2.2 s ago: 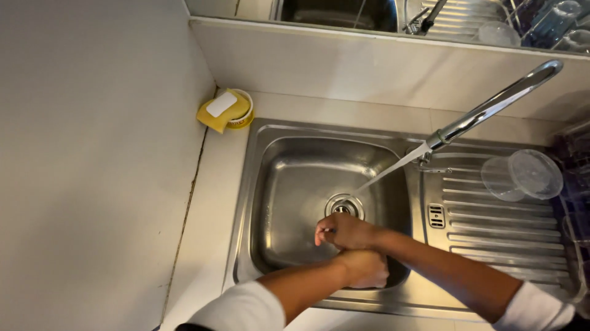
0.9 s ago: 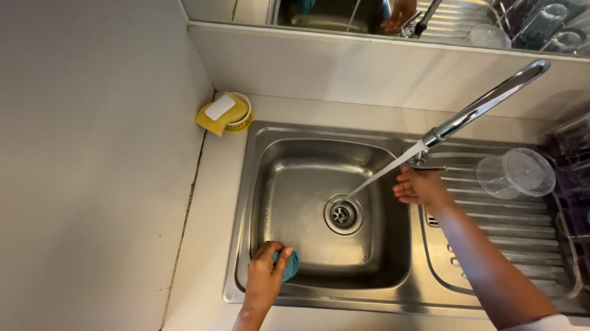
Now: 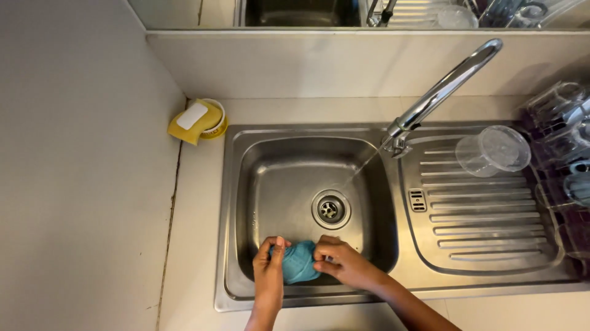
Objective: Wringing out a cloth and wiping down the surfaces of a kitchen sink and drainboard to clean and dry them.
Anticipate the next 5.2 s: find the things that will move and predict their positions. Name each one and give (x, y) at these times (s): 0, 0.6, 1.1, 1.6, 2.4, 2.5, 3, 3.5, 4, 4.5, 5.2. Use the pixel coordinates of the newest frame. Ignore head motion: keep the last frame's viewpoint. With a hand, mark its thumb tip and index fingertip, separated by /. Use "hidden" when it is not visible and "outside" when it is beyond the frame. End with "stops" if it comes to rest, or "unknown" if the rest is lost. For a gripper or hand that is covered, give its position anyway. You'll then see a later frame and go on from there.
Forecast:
blue cloth: (300, 262) (434, 280) (531, 323) (448, 293) (181, 298) (192, 307) (468, 318) (434, 202) (418, 184) (466, 274) (414, 181)
left hand: (281, 238)/(287, 247) (353, 281)/(349, 276) (334, 310)/(332, 310) outside outside outside (258, 308)/(254, 299) (275, 287)/(261, 272) stops
right hand: (312, 265)/(323, 265) (475, 271)/(477, 276) (580, 310)/(575, 311) (438, 305)/(439, 275) outside/(164, 318) outside/(183, 326) (488, 310)/(485, 285) (400, 220)/(404, 199) (374, 182)/(374, 162) (430, 275)/(421, 259) (377, 188)/(379, 164)

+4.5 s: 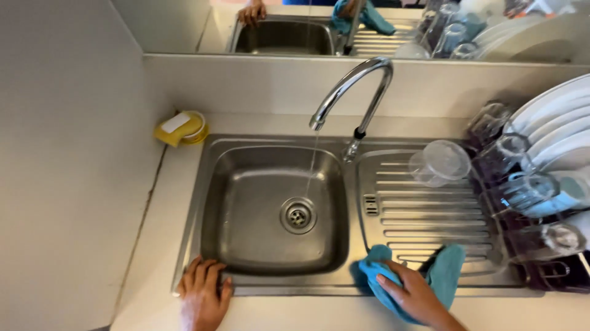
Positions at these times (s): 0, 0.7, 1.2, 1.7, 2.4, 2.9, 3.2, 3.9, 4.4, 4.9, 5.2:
blue cloth: (410, 279) (370, 192) (376, 293) outside outside outside outside outside outside outside outside
left hand: (231, 280)/(224, 265) (229, 279)/(221, 268) (228, 281)/(221, 270) outside/(246, 321) outside outside outside outside outside/(206, 317) outside (275, 309)/(308, 298)
right hand: (376, 278)/(373, 265) (338, 198)/(340, 177) (343, 304)/(337, 284) outside/(257, 330) outside outside outside outside outside outside (344, 294)/(347, 286)

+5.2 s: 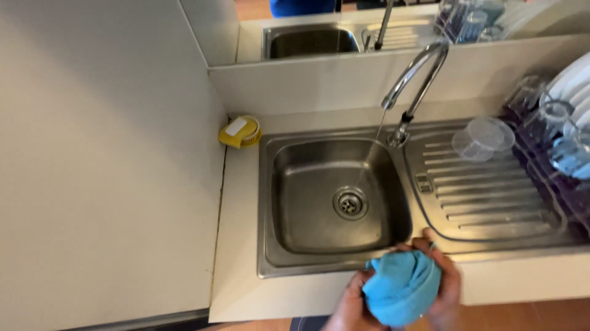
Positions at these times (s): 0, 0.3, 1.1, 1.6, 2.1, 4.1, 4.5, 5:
blue cloth: (402, 287) (390, 237) (416, 207) (378, 212) (352, 215) (372, 330) (349, 318) (335, 280)
left hand: (373, 266)/(399, 256) (353, 218)/(382, 223) (427, 204)/(424, 218) (392, 217)/(391, 225) (363, 241)/(368, 241) (150, 284)/(160, 266) outside (322, 270)/(300, 238)
right hand: (433, 248)/(434, 241) (390, 243)/(388, 237) (350, 184)/(333, 192) (338, 194)/(328, 197) (346, 186)/(335, 192) outside outside (347, 261)/(378, 240)

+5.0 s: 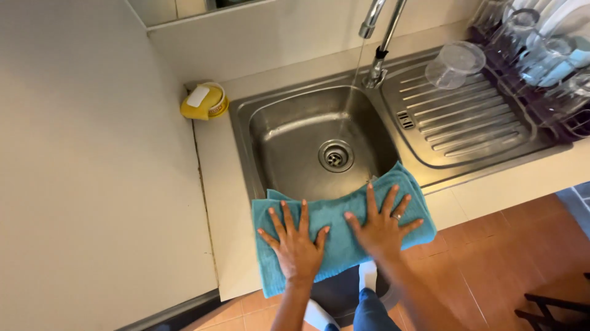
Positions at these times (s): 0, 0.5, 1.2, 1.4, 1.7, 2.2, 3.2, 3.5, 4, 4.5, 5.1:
blue cloth: (341, 230) (281, 246) (471, 186) (463, 182) (433, 144) (418, 119) (325, 234) (265, 245) (357, 224) (449, 167) (427, 115)
left hand: (326, 224)/(298, 198) (277, 261)/(243, 241) (470, 204)/(446, 174) (468, 193)/(448, 164) (437, 149)/(420, 132) (421, 119)/(403, 105) (322, 246)/(301, 224) (257, 278)/(239, 262) (365, 252)/(336, 235) (453, 173)/(436, 150) (428, 119)/(416, 95)
right hand: (350, 209)/(375, 182) (287, 256)/(281, 225) (477, 198)/(483, 163) (456, 181)/(459, 154) (428, 136)/(429, 126) (411, 113)/(411, 97) (315, 238)/(322, 207) (250, 263)/(244, 233) (363, 234)/(351, 220) (446, 158)/(442, 136) (422, 107)/(419, 88)

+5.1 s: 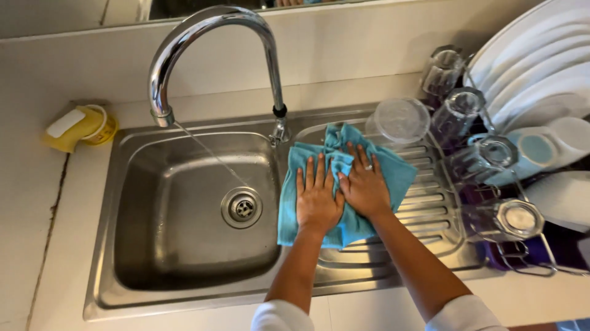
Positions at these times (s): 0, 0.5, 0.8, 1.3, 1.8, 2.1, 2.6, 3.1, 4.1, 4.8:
blue cloth: (341, 188) (348, 198) (352, 251) (157, 326) (94, 258) (113, 203) (103, 233) (168, 308) (346, 186) (358, 199)
left hand: (339, 195)/(331, 163) (342, 208)/(338, 179) (343, 278)/(334, 241) outside/(127, 322) (77, 249)/(67, 227) (95, 196)/(80, 177) (91, 228)/(79, 207) (173, 330)/(155, 302) (342, 180)/(337, 150) (349, 202)/(345, 174)
right hand: (340, 176)/(343, 152) (349, 192)/(358, 177) (351, 255)/(355, 228) outside/(161, 300) (101, 225)/(130, 197) (127, 173)/(154, 154) (123, 205)/(136, 179) outside/(175, 299) (342, 173)/(353, 151) (354, 194)/(371, 179)

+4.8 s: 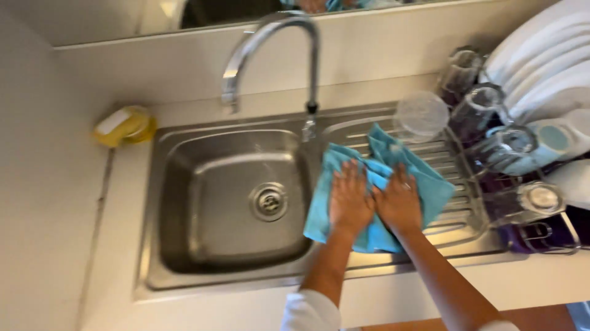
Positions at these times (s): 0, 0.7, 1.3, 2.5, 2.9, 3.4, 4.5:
blue cloth: (376, 193) (214, 303) (133, 300) (325, 244) (232, 288) (227, 185) (297, 227)
left hand: (369, 195)/(364, 169) (205, 326)/(193, 289) outside/(109, 317) (186, 279)/(163, 259) (134, 304)/(121, 263) (147, 281)/(145, 259) (154, 286)/(152, 257)
right hand: (373, 189)/(388, 175) (202, 315)/(219, 291) outside/(105, 302) (319, 236)/(313, 235) (208, 283)/(227, 267) (204, 180)/(216, 176) (285, 241)/(296, 241)

